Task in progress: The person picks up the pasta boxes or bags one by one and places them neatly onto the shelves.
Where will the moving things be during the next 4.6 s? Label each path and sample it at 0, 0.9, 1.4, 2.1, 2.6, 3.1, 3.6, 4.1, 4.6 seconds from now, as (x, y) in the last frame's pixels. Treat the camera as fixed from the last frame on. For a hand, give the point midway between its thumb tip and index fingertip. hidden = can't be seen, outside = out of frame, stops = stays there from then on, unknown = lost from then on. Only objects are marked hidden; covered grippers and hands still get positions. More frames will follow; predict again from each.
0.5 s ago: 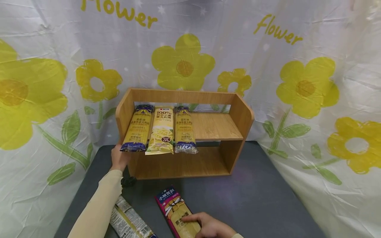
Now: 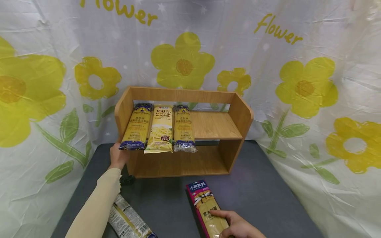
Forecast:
pink and purple spaghetti bag: (210, 216) (243, 175) (227, 148) (211, 136) (205, 131) stops
right hand: (210, 222) (245, 178) (224, 149) (208, 135) (204, 128) (204, 127) (205, 128) stops

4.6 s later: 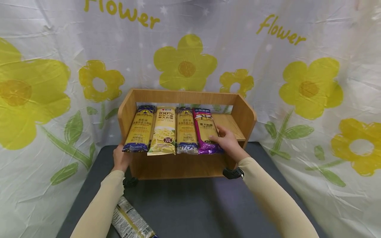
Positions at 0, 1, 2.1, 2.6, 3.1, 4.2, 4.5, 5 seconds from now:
navy spaghetti bag with white text labels: (129, 221) (129, 221) (129, 221) (129, 222) (127, 221) (143, 221) (168, 217) (210, 213)
right hand: (210, 130) (218, 170) (156, 213) (138, 224) (131, 230) (152, 237) (175, 233) (212, 225)

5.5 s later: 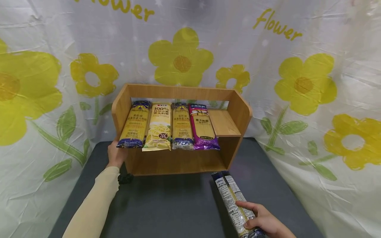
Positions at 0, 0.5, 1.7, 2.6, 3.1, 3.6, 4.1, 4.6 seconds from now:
navy spaghetti bag with white text labels: (236, 204) (254, 193) (234, 135) (225, 126) (224, 124) (224, 124) (224, 125) hidden
right hand: (236, 212) (257, 198) (233, 136) (223, 127) (222, 125) stops

